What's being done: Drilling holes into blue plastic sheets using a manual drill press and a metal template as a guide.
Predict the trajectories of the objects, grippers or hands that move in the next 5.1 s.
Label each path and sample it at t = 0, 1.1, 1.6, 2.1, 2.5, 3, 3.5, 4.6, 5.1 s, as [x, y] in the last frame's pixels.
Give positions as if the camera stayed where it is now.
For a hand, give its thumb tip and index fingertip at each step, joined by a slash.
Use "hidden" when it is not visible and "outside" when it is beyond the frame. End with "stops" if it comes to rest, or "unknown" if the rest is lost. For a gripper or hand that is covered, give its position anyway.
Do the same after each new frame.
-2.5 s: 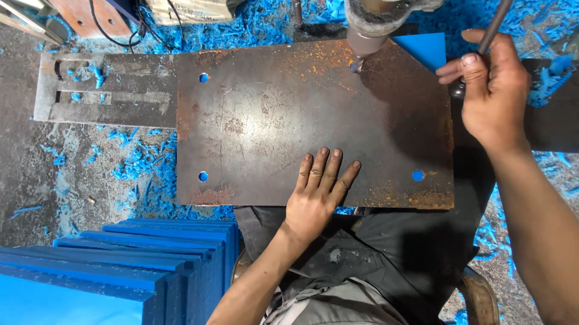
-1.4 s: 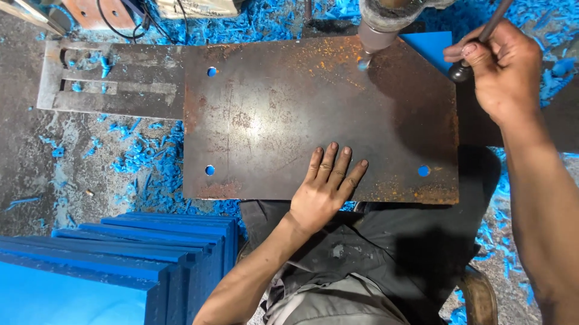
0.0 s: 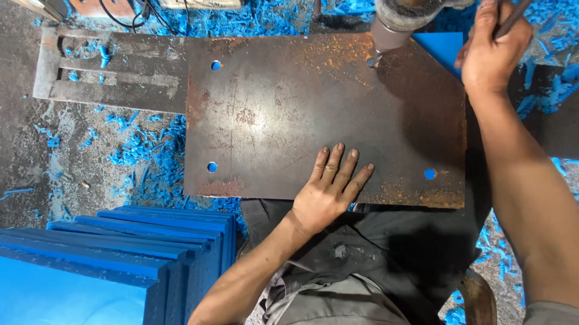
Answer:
rusty metal template with blue plastic sheet: [326, 119] [323, 132] [325, 130] [323, 131] [325, 136] [326, 126] [322, 127] [321, 132] [314, 152]
drill press feed handle: [508, 23] hidden hidden hidden [562, 33] [561, 6] outside [528, 26] [528, 26]
left hand: [352, 190]/[369, 165] [309, 35]/[289, 48] [302, 36]/[290, 47] [304, 40]/[295, 47] [302, 37]/[292, 46] [306, 29]/[292, 45] [301, 31]/[289, 49] [419, 193]/[411, 177] [436, 239]/[437, 227]

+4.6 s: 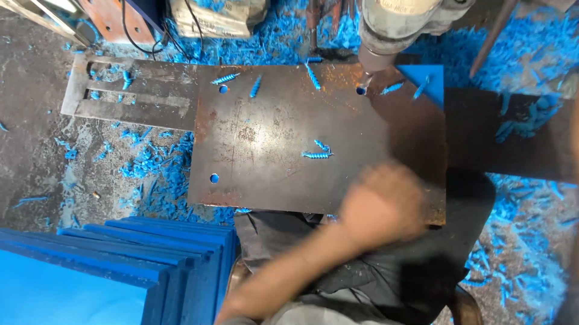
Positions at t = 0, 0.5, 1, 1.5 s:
rusty metal template with blue plastic sheet: [318, 140] [313, 159] [291, 192] [292, 181]
left hand: [407, 197]/[400, 182] [426, 243]/[427, 231] [349, 303]/[371, 295] [206, 197]/[189, 192]

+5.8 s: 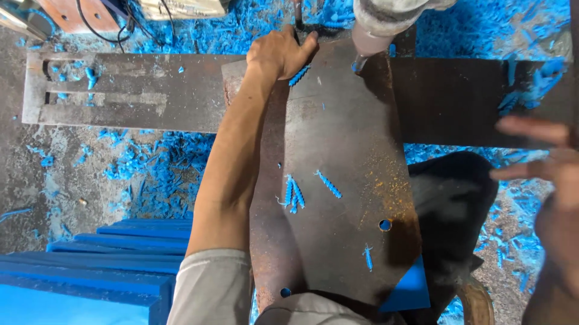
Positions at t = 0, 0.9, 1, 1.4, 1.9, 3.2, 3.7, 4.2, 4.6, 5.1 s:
drill press feed handle: hidden [513, 57] [506, 57] [501, 52] [502, 50] [483, 14] [478, 3] outside outside [530, 2]
left hand: [313, 36]/[285, 35] [312, 35]/[285, 35] [312, 36]/[285, 33] [313, 35]/[286, 34] [313, 35]/[288, 34] [313, 34]/[286, 36] [313, 34]/[282, 44] stops

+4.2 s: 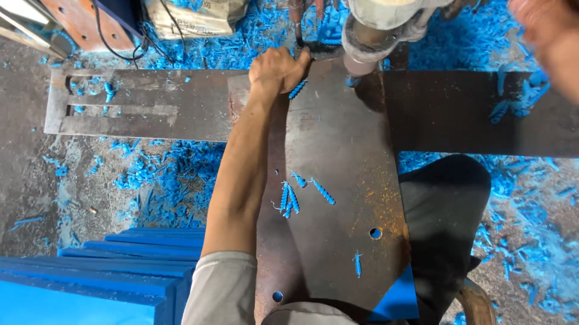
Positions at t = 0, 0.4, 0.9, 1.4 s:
drill press feed handle: [455, 7] [474, 12] [505, 19] [486, 25]
right hand: [499, 12]/[507, 27] [499, 13]/[499, 47] [465, 34]/[489, 35] [459, 27]/[472, 30]

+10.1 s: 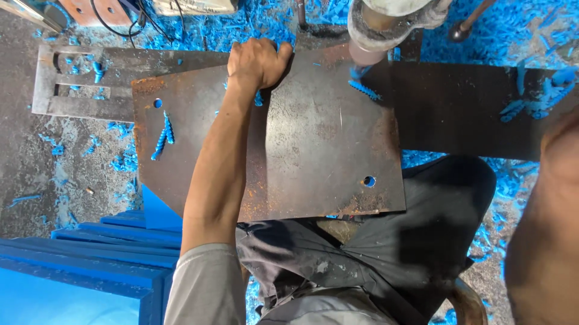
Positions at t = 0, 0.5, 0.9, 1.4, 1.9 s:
rusty metal template with blue plastic sheet: [271, 140] [271, 135] [271, 133] [272, 132] [274, 128]
drill press feed handle: [514, 38] [545, 18] outside outside outside
left hand: [285, 42]/[266, 55] [282, 40]/[267, 51] [286, 33]/[267, 43] [290, 30]/[272, 44] [289, 27]/[272, 42]

